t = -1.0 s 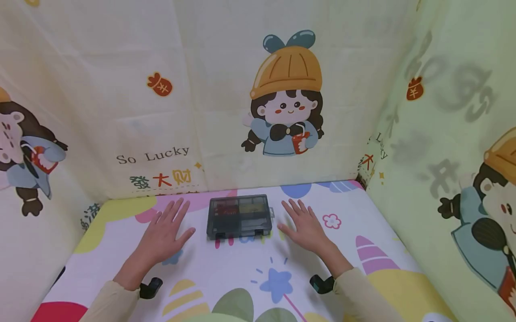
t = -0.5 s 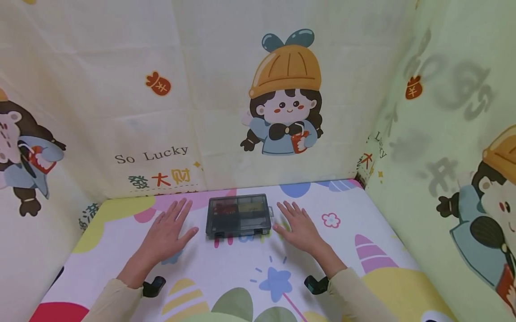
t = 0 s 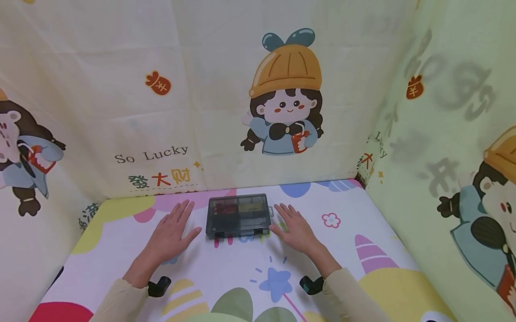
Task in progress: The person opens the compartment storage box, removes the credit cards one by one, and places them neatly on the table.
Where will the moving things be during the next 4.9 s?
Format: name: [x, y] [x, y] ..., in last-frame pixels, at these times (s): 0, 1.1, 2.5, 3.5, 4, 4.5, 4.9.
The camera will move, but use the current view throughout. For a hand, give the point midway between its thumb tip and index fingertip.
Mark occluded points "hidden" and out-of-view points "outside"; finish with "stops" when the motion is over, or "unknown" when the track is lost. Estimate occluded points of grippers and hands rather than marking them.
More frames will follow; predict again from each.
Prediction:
left hand: [193, 219] [203, 221] [211, 220] stops

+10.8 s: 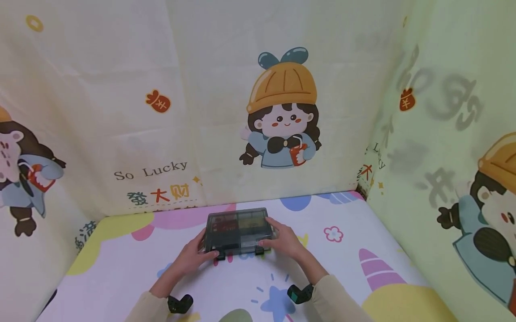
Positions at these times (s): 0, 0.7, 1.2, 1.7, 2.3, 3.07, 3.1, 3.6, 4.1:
right hand: [262, 232] [262, 218] [264, 212] [264, 210] [263, 209] [260, 203] [260, 203] [261, 203] [262, 209]

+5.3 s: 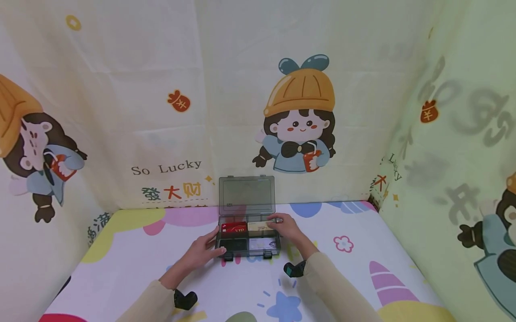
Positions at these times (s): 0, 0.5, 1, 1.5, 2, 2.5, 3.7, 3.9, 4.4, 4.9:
gold credit card: [260, 227] [260, 227] [260, 227] [260, 227] [261, 225] [261, 224] [272, 217] [275, 217] [281, 215] [286, 217]
right hand: [266, 224] [265, 227] [265, 227] [265, 228] [268, 225] [268, 228] [280, 219] [283, 218] [289, 216] [293, 215]

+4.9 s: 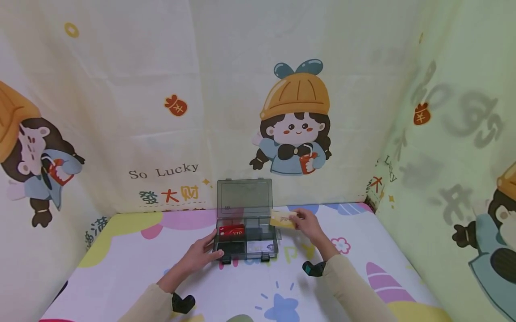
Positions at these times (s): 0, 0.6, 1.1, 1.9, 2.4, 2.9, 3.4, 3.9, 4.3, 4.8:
gold credit card: [283, 219] [290, 220] [288, 223] [288, 228] stops
right hand: [290, 217] [297, 219] [299, 219] [296, 226] [293, 228] [296, 224] [290, 225] [281, 224] [273, 222] [262, 220]

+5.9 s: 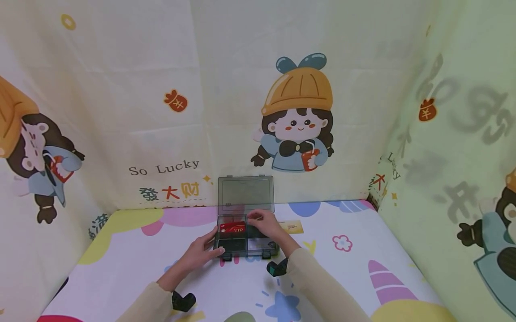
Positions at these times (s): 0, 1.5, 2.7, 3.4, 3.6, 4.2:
red VIP credit card: [232, 227] [231, 226] [232, 223] [245, 215] [249, 217] [260, 218]
right hand: [246, 220] [236, 228] [239, 224] [251, 214] [255, 216] [266, 215]

